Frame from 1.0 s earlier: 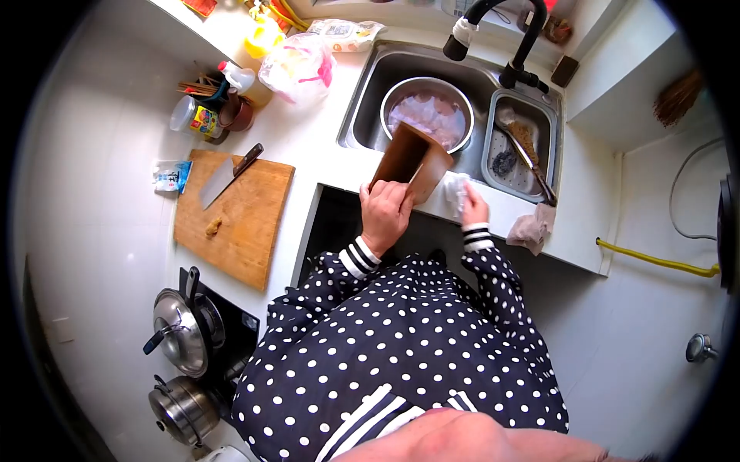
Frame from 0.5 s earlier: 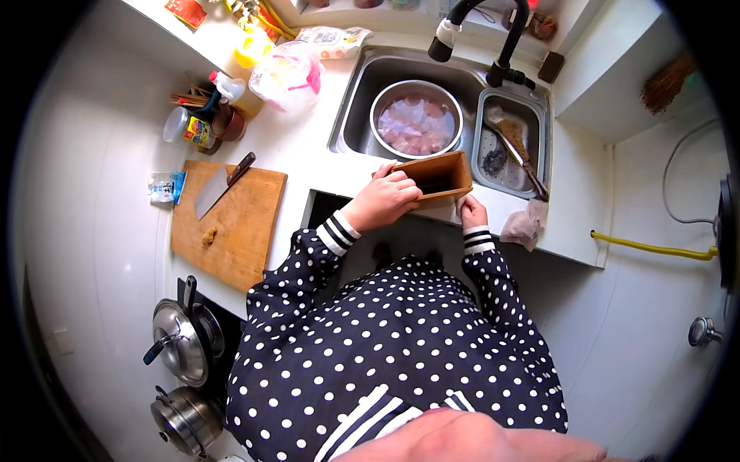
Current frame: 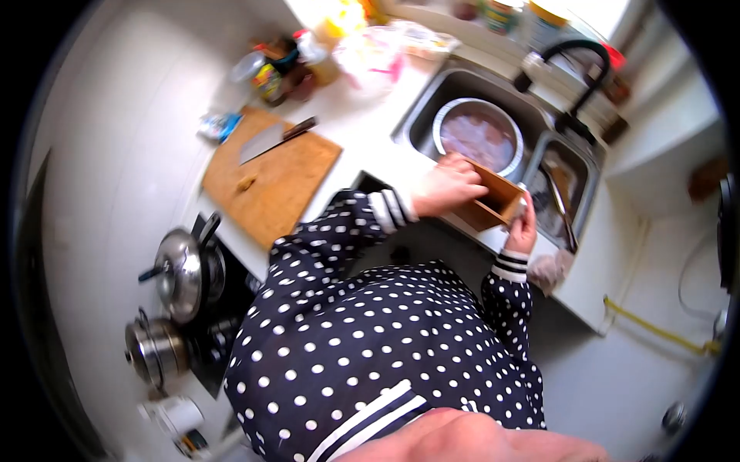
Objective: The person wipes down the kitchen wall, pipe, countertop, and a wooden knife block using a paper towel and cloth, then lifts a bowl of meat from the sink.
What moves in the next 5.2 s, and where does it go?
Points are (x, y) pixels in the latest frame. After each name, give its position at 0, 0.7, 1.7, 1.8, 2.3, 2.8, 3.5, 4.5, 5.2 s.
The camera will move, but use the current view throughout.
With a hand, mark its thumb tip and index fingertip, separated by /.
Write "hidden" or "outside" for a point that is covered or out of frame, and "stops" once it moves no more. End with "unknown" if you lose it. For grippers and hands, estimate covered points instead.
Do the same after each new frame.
wooden knife block: (487, 198) (448, 168) (463, 189) (469, 185) (542, 217) (617, 253) (629, 237) stops
crumpled white paper towel: (521, 199) (504, 195) (515, 183) (519, 203) (565, 251) (594, 287) hidden (519, 256) (591, 281)
left hand: (469, 206)/(475, 195) (488, 191)/(483, 189) (444, 183)/(447, 191) (445, 179)/(447, 186) (557, 272)/(547, 266) (569, 264)/(580, 241) (464, 217)/(461, 203) (458, 235)/(463, 233) (521, 253)/(522, 249)
right hand: (516, 218)/(525, 196) (495, 212)/(500, 196) (506, 212)/(505, 192) (522, 217)/(524, 199) (533, 265)/(571, 251) (614, 264)/(629, 281) (608, 262)/(628, 269) (531, 249)/(527, 240) (542, 271)/(562, 256)

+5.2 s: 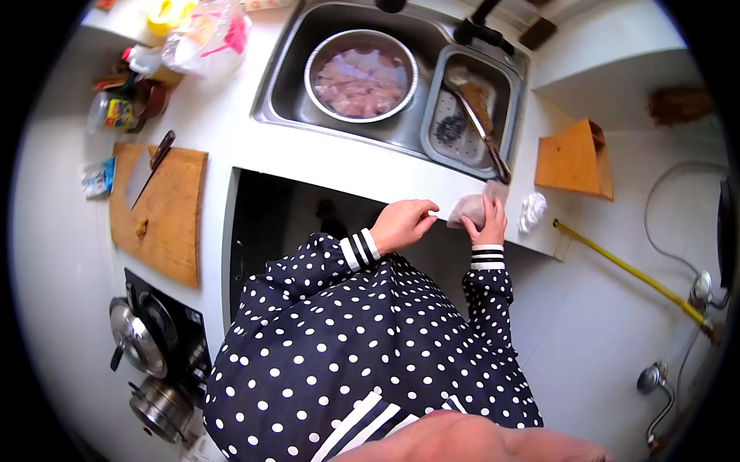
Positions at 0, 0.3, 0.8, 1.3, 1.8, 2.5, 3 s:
pinkish-gray cloth: (473, 209) (469, 178) (500, 168) (501, 172) (501, 172) (501, 172) hidden
metal bowl of raw meat: (361, 76) (361, 76) (361, 78) (366, 85) (363, 83) (320, 86) (221, 142)
left hand: (432, 218)/(434, 209) (396, 160)/(388, 145) (310, 69)/(305, 69) (313, 71)/(308, 66) (301, 67)/(297, 64) (234, 117)/(230, 112) (166, 204)/(163, 205)
right hand: (469, 216)/(490, 195) (476, 163)/(478, 162) (502, 168)/(524, 154) (406, 86)/(421, 86) (413, 84)/(419, 85) (374, 56)/(379, 56) (244, 91)/(247, 89)

